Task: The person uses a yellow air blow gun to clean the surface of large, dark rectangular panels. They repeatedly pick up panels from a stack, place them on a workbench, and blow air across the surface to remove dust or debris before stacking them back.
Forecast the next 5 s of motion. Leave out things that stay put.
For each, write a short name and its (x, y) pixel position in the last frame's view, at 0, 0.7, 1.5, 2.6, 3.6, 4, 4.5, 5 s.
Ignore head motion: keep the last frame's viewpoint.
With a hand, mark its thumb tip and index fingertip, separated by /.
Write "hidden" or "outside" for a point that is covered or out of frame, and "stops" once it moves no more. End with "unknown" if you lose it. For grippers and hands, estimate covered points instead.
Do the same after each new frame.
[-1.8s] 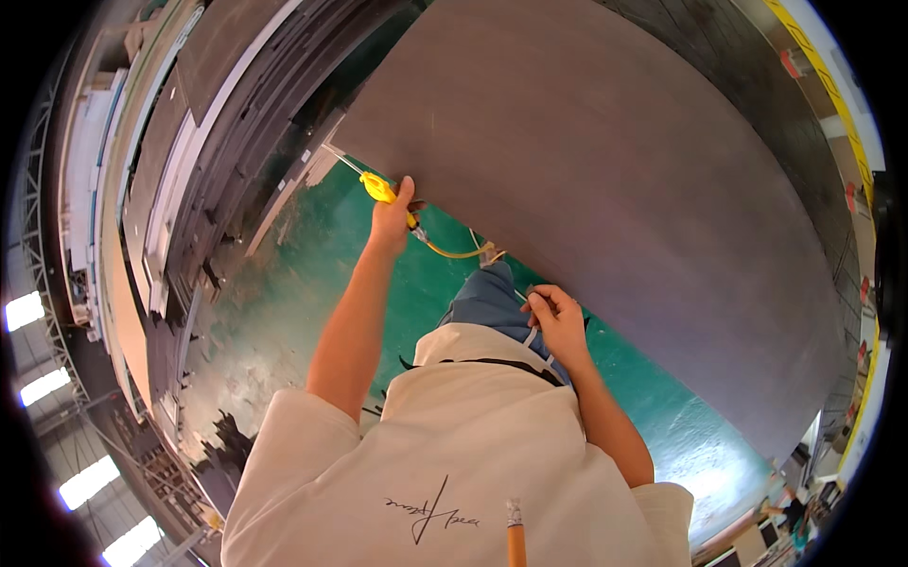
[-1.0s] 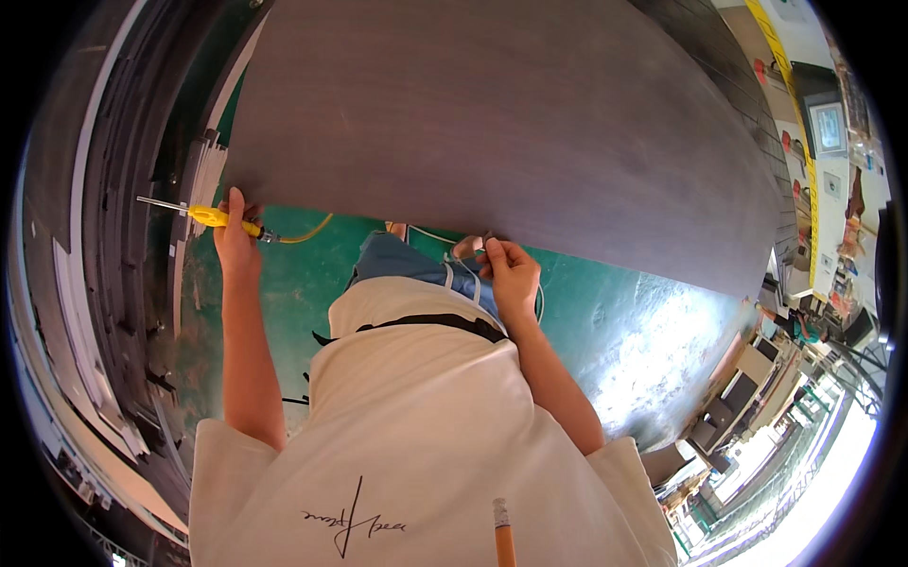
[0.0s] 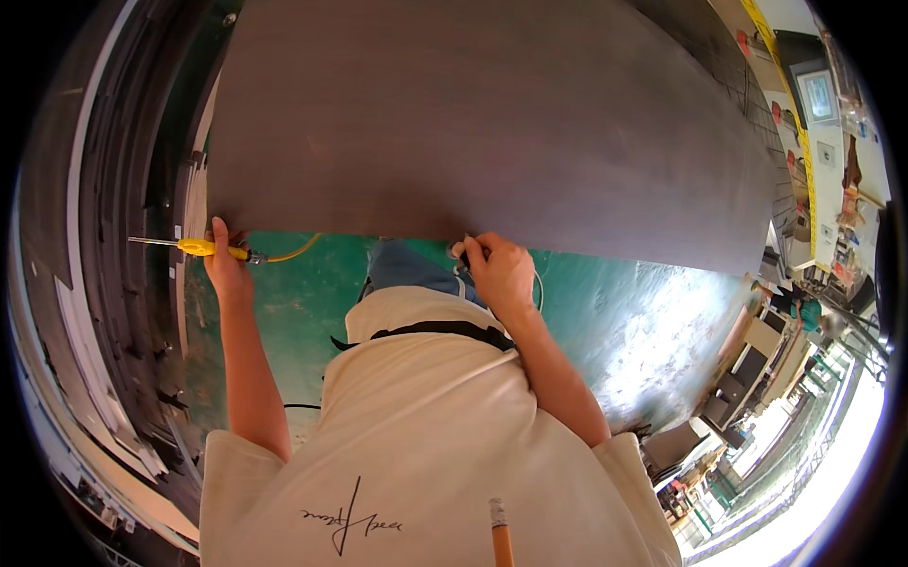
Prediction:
yellow air blow gun: (197, 247) (350, 230) (356, 242) (662, 271) (670, 268) (672, 260) (669, 265) (610, 248)
small metal scraper blade: (470, 242) (625, 294) (681, 192) hidden hidden (747, 282) (754, 266) (719, 222)
left hand: (217, 218)/(223, 221) (382, 205)/(379, 209) (380, 207)/(356, 221) (667, 260)/(650, 272) (670, 255)/(655, 266) (674, 247)/(656, 257) (677, 265)/(661, 267) (625, 256)/(613, 259)
right hand: (471, 240)/(477, 248) (626, 302)/(623, 297) (682, 197)/(683, 196) (773, 163)/(773, 164) (754, 269)/(755, 265) (746, 283)/(748, 282) (754, 269)/(753, 268) (724, 222)/(721, 220)

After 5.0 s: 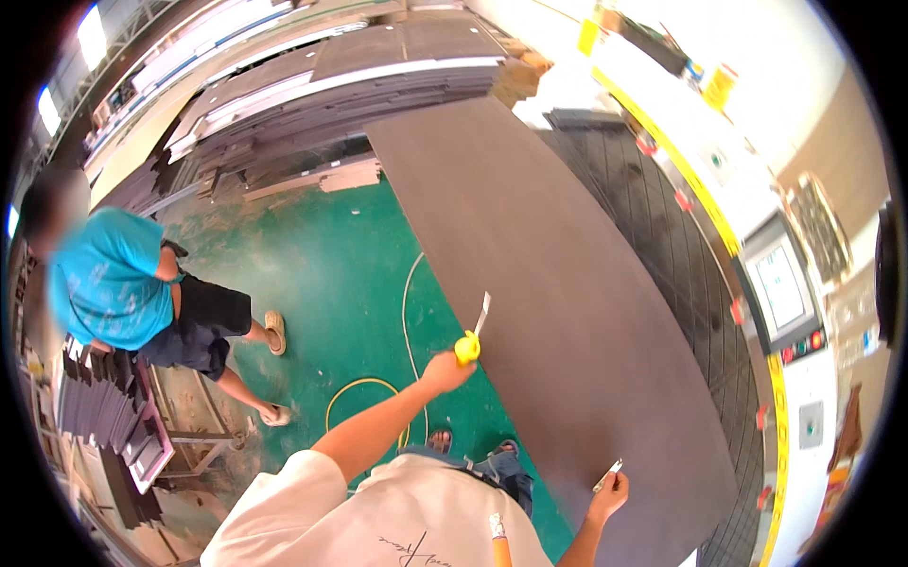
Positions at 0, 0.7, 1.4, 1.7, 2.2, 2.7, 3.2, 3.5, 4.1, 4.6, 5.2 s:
yellow air blow gun: (467, 347) (386, 235) (348, 118) (336, 134) (340, 128) (348, 120) (353, 117) (336, 133) (311, 150) (331, 124) (340, 109)
small metal scraper blade: (609, 475) (526, 252) (548, 204) (573, 193) (474, 109) (478, 99) (501, 103) (456, 109) (377, 145) (376, 154) (375, 165)
left hand: (472, 368)/(462, 370) (387, 235)/(376, 242) (347, 123)/(333, 126) (331, 138)/(324, 140) (335, 130)/(330, 132) (343, 121)/(342, 124) (350, 120)/(346, 122) (332, 136)/(328, 137) (305, 154)/(301, 156) (325, 128)/(324, 130) (333, 113)/(328, 113)
right hand: (615, 475)/(613, 475) (529, 251)/(531, 254) (548, 199)/(552, 203) (571, 191)/(575, 198) (490, 105)/(489, 108) (482, 100)/(482, 103) (500, 104)/(501, 106) (456, 110)/(458, 112) (376, 144)/(378, 144) (351, 129)/(350, 130) (371, 164)/(375, 168)

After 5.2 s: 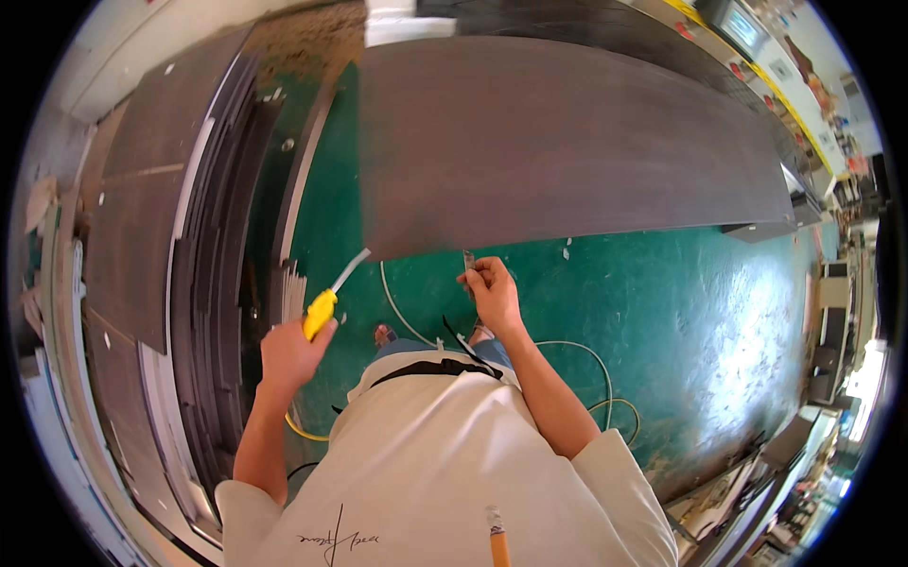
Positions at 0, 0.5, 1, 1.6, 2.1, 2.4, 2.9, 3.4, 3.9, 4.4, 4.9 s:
yellow air blow gun: (321, 312) (566, 270) (625, 170) (640, 162) (663, 134) (707, 195) (788, 253) (743, 248) (796, 209) (814, 97) (808, 77)
large dark brown panel: (575, 139) (575, 139) (575, 139) (575, 139) (575, 139) (575, 139) (575, 139) (575, 139) (677, 135) (671, 69) (663, 79)
small metal scraper blade: (470, 265) (636, 233) (715, 141) hidden hidden hidden hidden hidden hidden hidden hidden
left hand: (340, 327)/(317, 338) (580, 289)/(542, 294) (635, 182)/(612, 189) (661, 176)/(627, 175) (689, 170)/(677, 161) (621, 212)/(610, 198) (699, 234)/(702, 206) (681, 220)/(696, 197) (760, 198)/(763, 172) (756, 106)/(752, 104) (580, 87)/(581, 82)
right hand: (473, 270)/(474, 265) (635, 232)/(629, 239) (712, 136)/(714, 138) outside (658, 136)/(652, 145) (716, 202)/(705, 203) (787, 262)/(783, 265) (745, 255)/(745, 242) (790, 196)/(795, 187) (812, 95)/(817, 92) (804, 74)/(810, 71)

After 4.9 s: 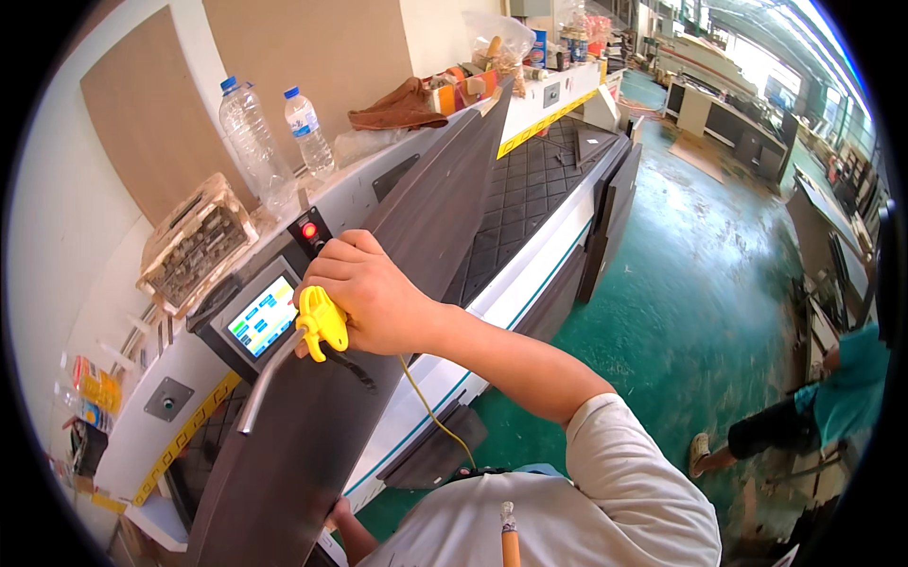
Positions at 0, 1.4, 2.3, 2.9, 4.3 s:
yellow air blow gun: (321, 320) (315, 475) (285, 565) (305, 553) (288, 469)
large dark brown panel: (362, 347) (428, 542) outside outside outside
left hand: (310, 508)/(307, 497) outside outside outside outside
right hand: (311, 331)/(306, 303) (327, 496)/(345, 467) outside/(303, 559) (318, 562)/(299, 554) (299, 475)/(285, 460)

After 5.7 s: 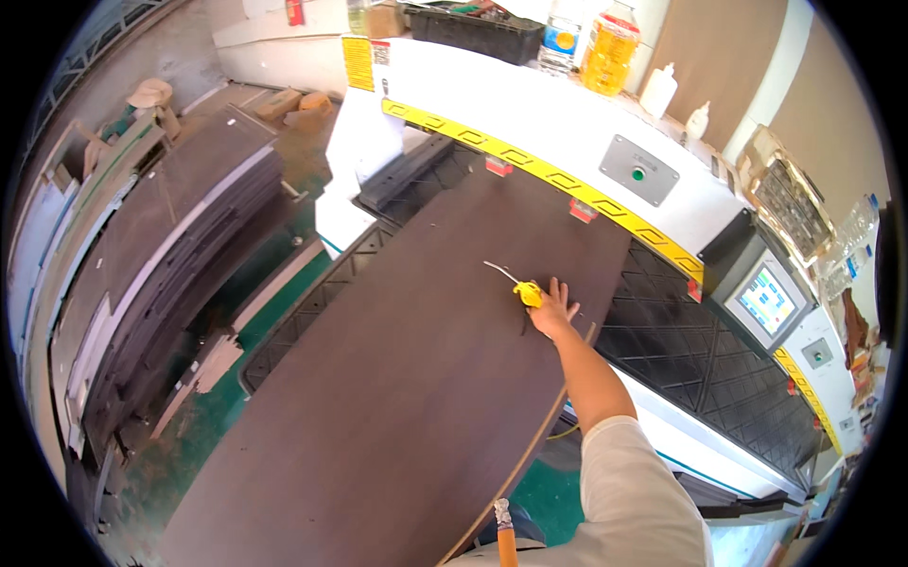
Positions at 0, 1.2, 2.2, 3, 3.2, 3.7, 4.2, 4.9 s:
yellow air blow gun: (529, 293) (526, 290) (641, 226) (660, 405) (720, 473) (603, 481) (501, 530) outside
large dark brown panel: (418, 376) (425, 371) (345, 396) stops
left hand: (274, 521)/(273, 523) (475, 457)/(450, 384) unknown
right hand: (526, 311)/(532, 282) (527, 308)/(531, 287) (616, 241)/(619, 225) (642, 411)/(644, 408) (709, 469)/(711, 469) (601, 506)/(584, 490) (525, 540)/(498, 539) outside

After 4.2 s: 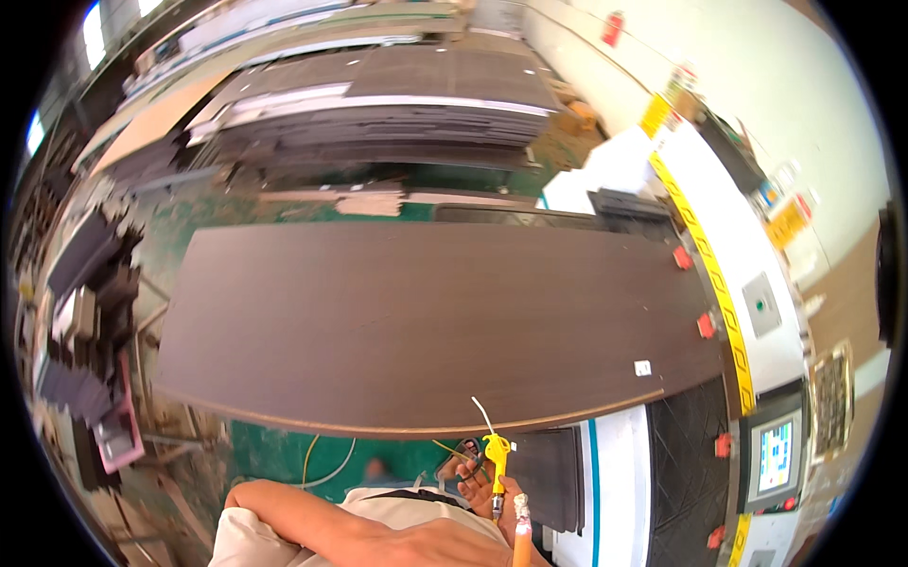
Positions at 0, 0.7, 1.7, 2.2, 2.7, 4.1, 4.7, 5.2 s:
yellow air blow gun: (497, 452) (358, 455) (611, 479) (617, 510) (625, 499) (613, 495) (631, 485) (637, 501)
left hand: outside (252, 480)/(247, 469) (312, 480)/(316, 480) (340, 458)/(337, 462) (335, 465)/(332, 468) unknown
right hand: (502, 475)/(483, 459) (376, 461)/(359, 467) (604, 490)/(582, 496) (618, 526)/(598, 524) (619, 512)/(599, 510) (616, 508)/(585, 515) (632, 499)/(604, 502) (634, 513)/(607, 514)

